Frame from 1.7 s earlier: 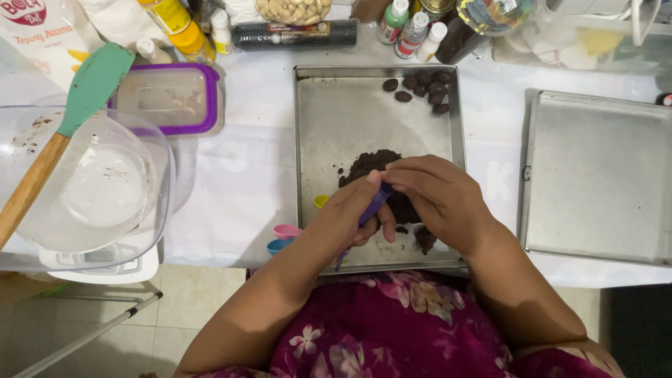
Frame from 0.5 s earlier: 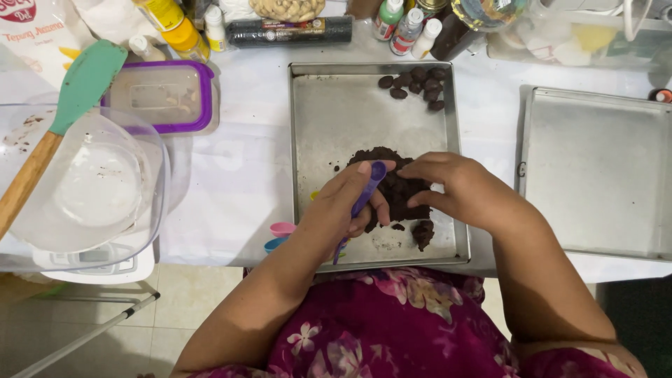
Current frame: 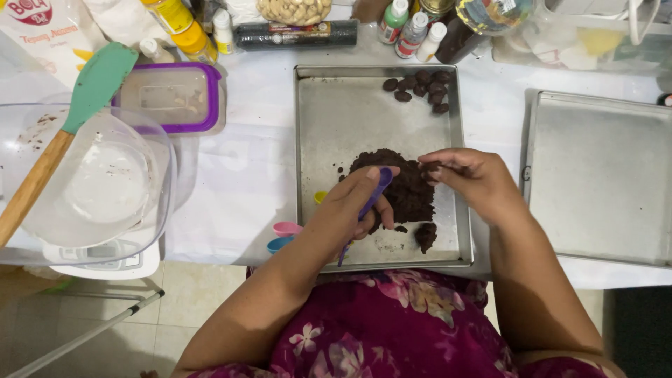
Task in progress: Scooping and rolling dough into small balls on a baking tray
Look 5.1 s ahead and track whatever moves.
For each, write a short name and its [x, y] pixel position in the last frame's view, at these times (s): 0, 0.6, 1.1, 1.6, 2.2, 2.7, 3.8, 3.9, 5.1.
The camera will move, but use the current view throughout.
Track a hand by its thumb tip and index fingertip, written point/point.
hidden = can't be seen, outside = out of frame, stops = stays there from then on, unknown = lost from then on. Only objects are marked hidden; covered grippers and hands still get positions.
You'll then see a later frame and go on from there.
small piece of chocolate dough: [429, 170] [392, 188] [389, 175] [380, 173] [381, 175] [384, 177] [391, 181] [391, 183] [390, 191]
left hand: [374, 167]/[395, 170] [382, 173]/[404, 175] [381, 176]/[402, 180] [366, 165]/[391, 165] [367, 169]/[390, 169] [376, 175]/[398, 172] [383, 179]/[406, 176] [377, 173]/[406, 175] [383, 179]/[407, 180]
right hand: [432, 174]/[422, 160] [396, 189]/[390, 175] [397, 179]/[401, 169] [405, 187]/[398, 171] [423, 181]/[413, 175] [392, 178]/[382, 182] [394, 179]/[396, 175] [401, 172]/[398, 167] [391, 190]/[391, 182]

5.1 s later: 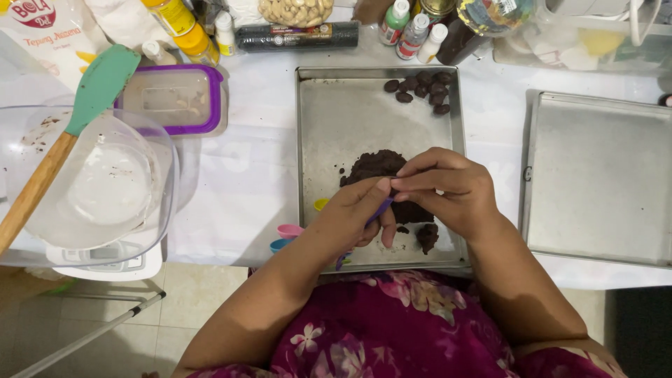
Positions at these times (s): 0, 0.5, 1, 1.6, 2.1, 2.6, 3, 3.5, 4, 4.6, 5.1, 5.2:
purple measuring spoon: [374, 216] [375, 212] [370, 214] [366, 209] [354, 200] [360, 203] [365, 205] [365, 215] stops
small piece of chocolate dough: [393, 192] [390, 189] [387, 185] [421, 125] [416, 83] hidden hidden hidden hidden hidden hidden hidden
small piece of chocolate dough: hidden hidden hidden hidden hidden hidden [417, 161] [390, 182] [387, 178] stops
left hand: [385, 180]/[409, 182] [383, 180]/[408, 178] [371, 176]/[395, 208] [370, 158]/[397, 208] [356, 158]/[389, 159] [362, 157]/[395, 166] [364, 162]/[390, 165] [379, 174]/[399, 169] [377, 175]/[396, 171] [381, 176]/[398, 172] [375, 168]/[399, 164] [377, 170]/[397, 166]
right hand: [393, 192]/[393, 183] [389, 183]/[392, 176] [392, 182]/[383, 174] [418, 130]/[410, 114] [421, 84]/[412, 76] [398, 175]/[390, 170] [430, 174]/[416, 153] [390, 186]/[386, 171] [394, 173]/[390, 169] [393, 175]/[382, 174] [414, 176]/[412, 166] [397, 191]/[401, 167]

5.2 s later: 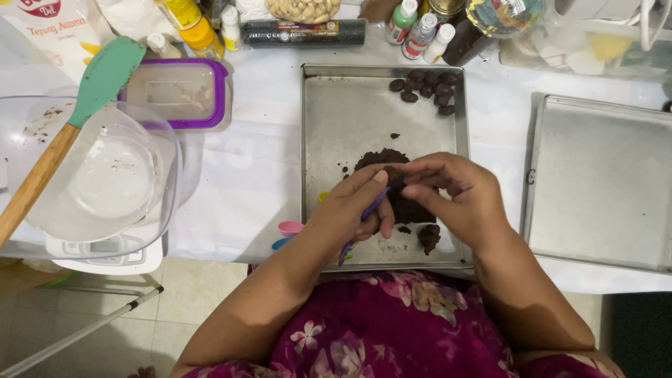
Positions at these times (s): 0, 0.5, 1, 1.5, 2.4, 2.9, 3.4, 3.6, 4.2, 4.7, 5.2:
purple measuring spoon: [369, 211] [366, 215] [356, 199] [377, 208] stops
small piece of chocolate dough: [393, 176] [385, 175] [372, 162] [399, 176] [396, 178] [394, 177] [399, 183] [401, 183] [398, 184] stops
left hand: [384, 168]/[403, 165] [382, 172]/[403, 169] [357, 160]/[384, 160] [384, 177]/[402, 181] [386, 176]/[404, 185] [382, 175]/[401, 173] [390, 178]/[409, 178] [389, 180]/[407, 178] [384, 172]/[404, 194] [383, 171]/[401, 195] [381, 167]/[401, 193]
right hand: [402, 191]/[407, 166] [421, 168]/[414, 167] [415, 144]/[379, 136] [427, 157]/[414, 150] [403, 169]/[400, 170] [411, 186]/[411, 171] [420, 164]/[415, 161] [399, 178]/[403, 171] [409, 163]/[397, 165] [389, 191]/[385, 178] [391, 186]/[385, 173]

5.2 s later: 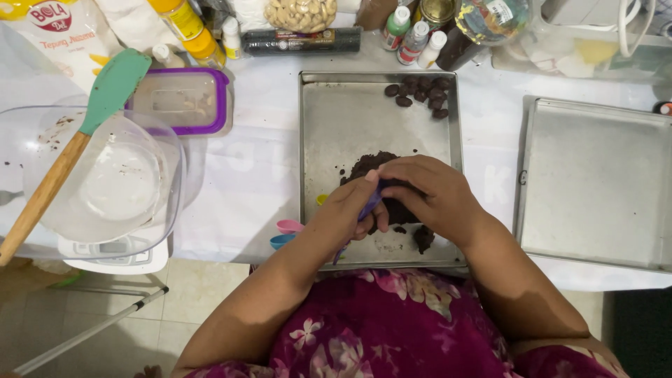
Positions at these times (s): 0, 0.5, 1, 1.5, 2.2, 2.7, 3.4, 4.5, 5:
purple measuring spoon: [366, 210] [362, 203] [356, 201] [358, 202] [364, 205] [367, 210] [354, 203] stops
small piece of chocolate dough: [386, 186] [425, 103] [419, 105] stops
small piece of chocolate dough: hidden hidden hidden hidden [430, 163] [384, 184] [373, 173] [382, 174] [376, 172]
left hand: [374, 169]/[394, 192] [365, 161]/[388, 176] [358, 162]/[382, 170] [361, 162]/[383, 169] [370, 172]/[387, 171] [375, 174]/[394, 175] [361, 164]/[378, 164] [373, 174]/[388, 175] [364, 165]/[383, 175]
right hand: [383, 186]/[378, 173] [427, 114]/[424, 96] [440, 174]/[401, 155] [432, 193]/[416, 170] [441, 173]/[424, 151] [387, 185]/[381, 177] [406, 194]/[393, 188] [412, 164]/[407, 159] [386, 190]/[394, 170]

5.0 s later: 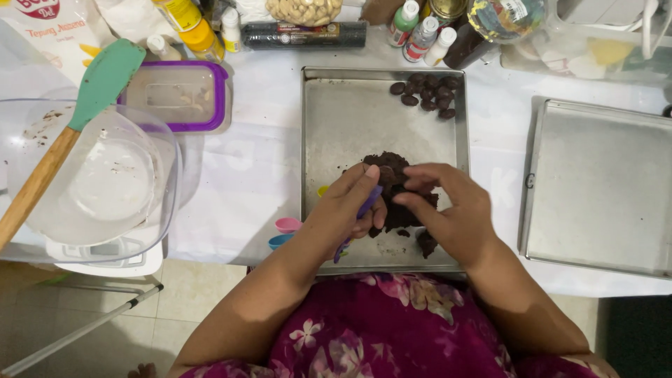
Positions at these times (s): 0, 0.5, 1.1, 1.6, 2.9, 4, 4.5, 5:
purple measuring spoon: [364, 209] [369, 211] [361, 208] [369, 211] [367, 216] [376, 210] [379, 209] [375, 215]
small piece of chocolate dough: [385, 175] [390, 179] [382, 174] [383, 181] [380, 185] [392, 186] stops
left hand: [373, 168]/[391, 178] [383, 174]/[397, 195] [363, 165]/[392, 184] [362, 176]/[389, 187] [365, 169]/[398, 200] [379, 182]/[393, 199] [378, 180]/[399, 192] [373, 179]/[399, 200]
right hand: [395, 194]/[405, 173] [395, 184]/[391, 184] [397, 202]/[396, 196] [392, 183]/[383, 173] [389, 191]/[387, 180] [406, 178]/[400, 174] [400, 186]/[405, 168] [381, 198]/[384, 188]

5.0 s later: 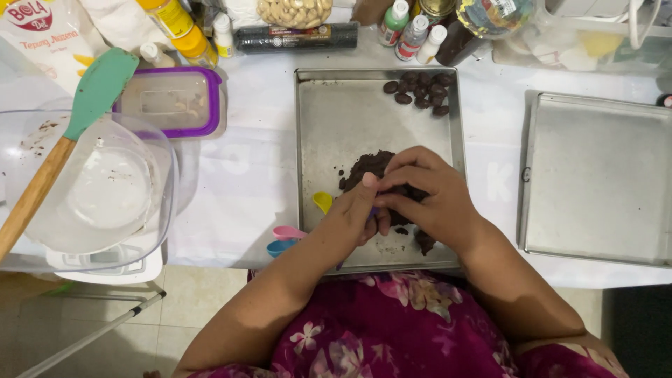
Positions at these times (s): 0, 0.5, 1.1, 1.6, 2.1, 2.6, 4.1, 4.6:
purple measuring spoon: [371, 213] [367, 213] [366, 211] [368, 213] [365, 209] [358, 201] [366, 220] [365, 216]
small piece of chocolate dough: [386, 184] [384, 186] [380, 179] [384, 183] [436, 95] hidden hidden hidden
left hand: [366, 178]/[394, 198] [365, 172]/[397, 191] [361, 171]/[391, 189] [367, 172]/[394, 194] [366, 173]/[387, 192] [361, 173]/[382, 180] [376, 181]/[393, 192] [371, 179]/[394, 182]
right hand: [375, 196]/[377, 186] [382, 185]/[383, 175] [388, 176]/[381, 170] [382, 185]/[378, 169] [441, 100]/[434, 82] [400, 165]/[390, 154] [384, 186]/[382, 178] [390, 186]/[387, 168]

